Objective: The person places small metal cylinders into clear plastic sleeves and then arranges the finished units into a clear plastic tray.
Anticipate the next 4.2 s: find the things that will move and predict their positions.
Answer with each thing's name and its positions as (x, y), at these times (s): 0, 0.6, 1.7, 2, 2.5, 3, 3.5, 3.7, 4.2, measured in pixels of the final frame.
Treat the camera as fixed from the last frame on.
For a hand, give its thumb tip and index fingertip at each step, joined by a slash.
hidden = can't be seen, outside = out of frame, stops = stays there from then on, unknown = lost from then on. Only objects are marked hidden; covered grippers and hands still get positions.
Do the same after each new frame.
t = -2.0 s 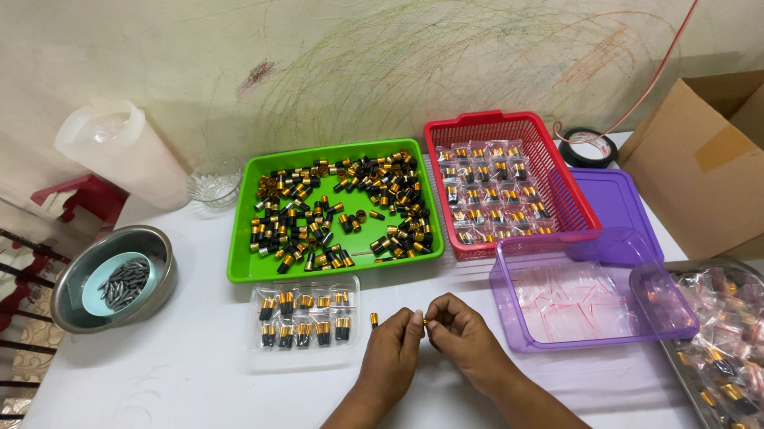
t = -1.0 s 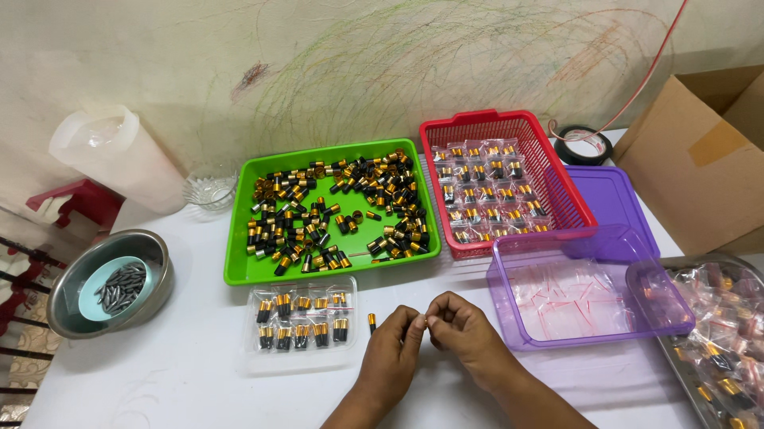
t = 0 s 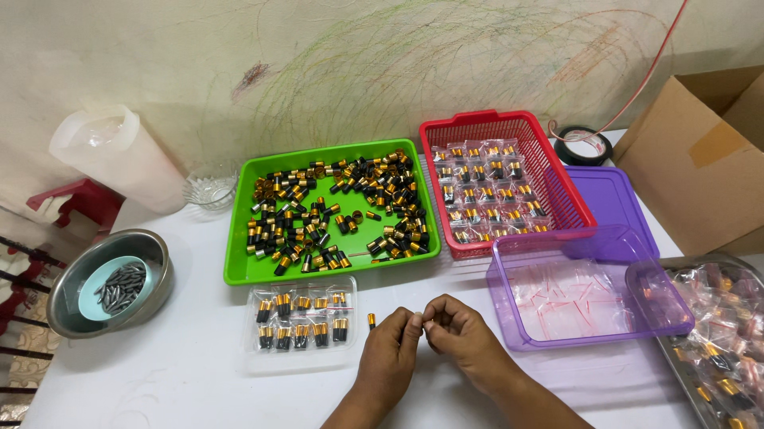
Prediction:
black and gold cylinder: (423, 322) hidden hidden hidden (423, 312) (435, 302) (436, 298) stops
left hand: (418, 317)/(420, 335) (421, 317)/(419, 337) (416, 314)/(416, 342) (419, 316)/(419, 341) (419, 316)/(417, 340) (374, 306)/(389, 323) (444, 350)/(443, 342) (438, 352)/(426, 314) (434, 348)/(424, 313)
right hand: (425, 324)/(426, 321) (425, 319)/(427, 320) (424, 320)/(413, 321) (424, 319)/(420, 321) (431, 312)/(423, 314) (442, 299)/(432, 302) (440, 299)/(431, 298) (440, 298)/(431, 296) (436, 305)/(429, 296)

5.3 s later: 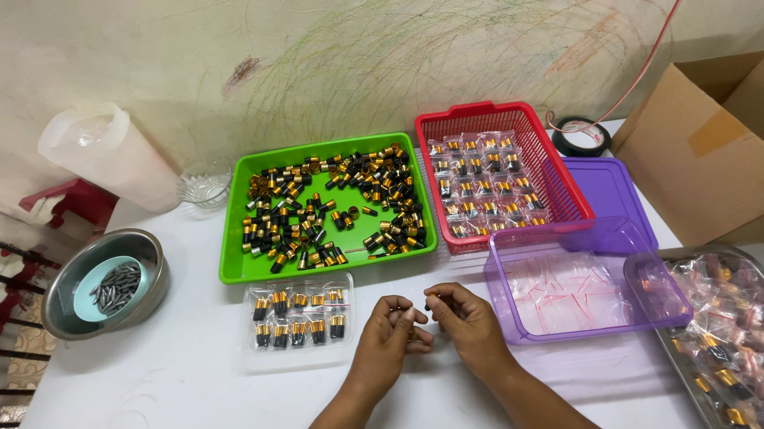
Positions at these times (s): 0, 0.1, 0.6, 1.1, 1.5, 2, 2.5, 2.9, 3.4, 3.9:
black and gold cylinder: (412, 334) (410, 335) (407, 328) (403, 320) (401, 314) (408, 312) (415, 310) (418, 316) (423, 324) (427, 331)
black and gold cylinder: (430, 303) (430, 303) (433, 296) (422, 301) (415, 306) (417, 308) (416, 301) (419, 304) (418, 316) (416, 321)
left hand: (410, 311)/(411, 307) (411, 310)/(411, 303) (415, 310)/(413, 306) (418, 314)/(412, 306) (418, 314)/(418, 297) (414, 309)/(418, 304) (406, 304)/(410, 298) (410, 306)/(414, 303) (404, 312)/(402, 293) (420, 342)/(415, 310)
right hand: (431, 302)/(426, 298) (433, 299)/(425, 294) (433, 304)/(436, 295) (424, 310)/(423, 302) (423, 310)/(421, 308) (422, 314)/(420, 310) (419, 317)/(414, 299) (422, 313)/(416, 300) (425, 314)/(416, 307) (425, 315)/(409, 313)

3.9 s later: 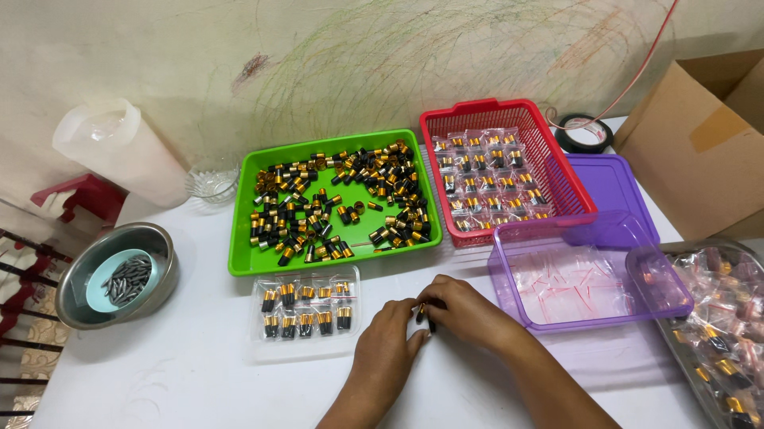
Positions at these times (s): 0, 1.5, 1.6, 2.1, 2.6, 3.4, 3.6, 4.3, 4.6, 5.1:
small clear plastic zip sleeve: hidden hidden hidden hidden hidden hidden hidden hidden (564, 281) (544, 282)
left hand: (424, 334)/(419, 303) (427, 334)/(422, 306) (427, 334)/(422, 306) (427, 335)/(420, 302) (428, 334)/(422, 304) (446, 335)/(420, 285) (444, 334)/(425, 289) (434, 331)/(418, 292) (434, 330)/(418, 290) (431, 326)/(424, 296)
right hand: (429, 308)/(414, 306) (435, 319)/(428, 315) (434, 321)/(427, 313) (436, 319)/(428, 314) (437, 320)/(426, 311) (514, 349)/(509, 325) (603, 268)/(590, 248) (579, 288)/(584, 291) (574, 274)/(564, 279) (540, 278)/(536, 280)

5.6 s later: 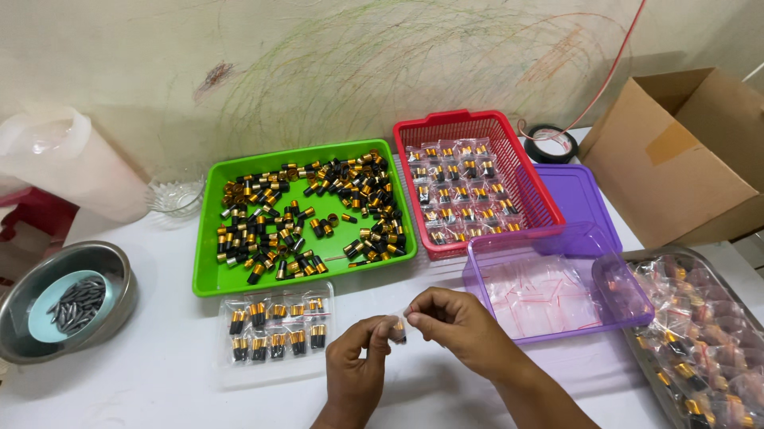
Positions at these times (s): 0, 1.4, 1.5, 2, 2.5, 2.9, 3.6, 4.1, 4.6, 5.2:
small clear plastic zip sleeve: (399, 324) (414, 339) (414, 335) (402, 326) (412, 332) (400, 329) (399, 334) (411, 323) (404, 330) (404, 331)
left hand: (385, 325)/(398, 334) (425, 349)/(421, 313) (421, 341)/(419, 317) (410, 338)/(408, 312) (424, 342)/(414, 318) (411, 333)/(410, 324) (406, 345)/(408, 319) (396, 321)/(405, 335) (423, 346)/(413, 308) (417, 340)/(411, 311)
right hand: (410, 317)/(409, 322) (415, 317)/(416, 338) (424, 312)/(420, 329) (406, 328)/(412, 337) (439, 305)/(430, 329) (411, 327)/(416, 311) (403, 350)/(399, 347) (416, 316)/(407, 332) (407, 329)/(394, 353) (409, 330)/(387, 349)

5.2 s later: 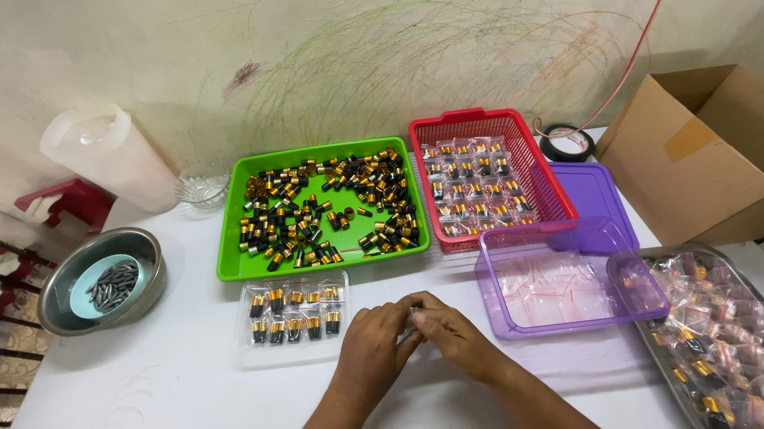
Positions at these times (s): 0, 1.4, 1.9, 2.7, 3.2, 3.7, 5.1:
black and gold cylinder: hidden hidden (417, 296) (396, 319) (393, 325) (393, 328) (377, 319)
black and gold cylinder: hidden (406, 320) hidden hidden hidden hidden (418, 302)
small clear plastic zip sleeve: (411, 318) (385, 301) (399, 310) (401, 316) (400, 317) (400, 318) (384, 309)
left hand: (424, 328)/(418, 300) (402, 308)/(385, 284) (411, 314)/(398, 291) (408, 317)/(404, 295) (408, 322)/(403, 299) (415, 322)/(407, 298) (402, 312)/(389, 286)
right hand: (416, 316)/(394, 335) (422, 313)/(426, 312) (426, 299)/(422, 291) (420, 314)/(408, 311) (404, 330)/(399, 324) (409, 321)/(399, 325) (421, 311)/(423, 307)

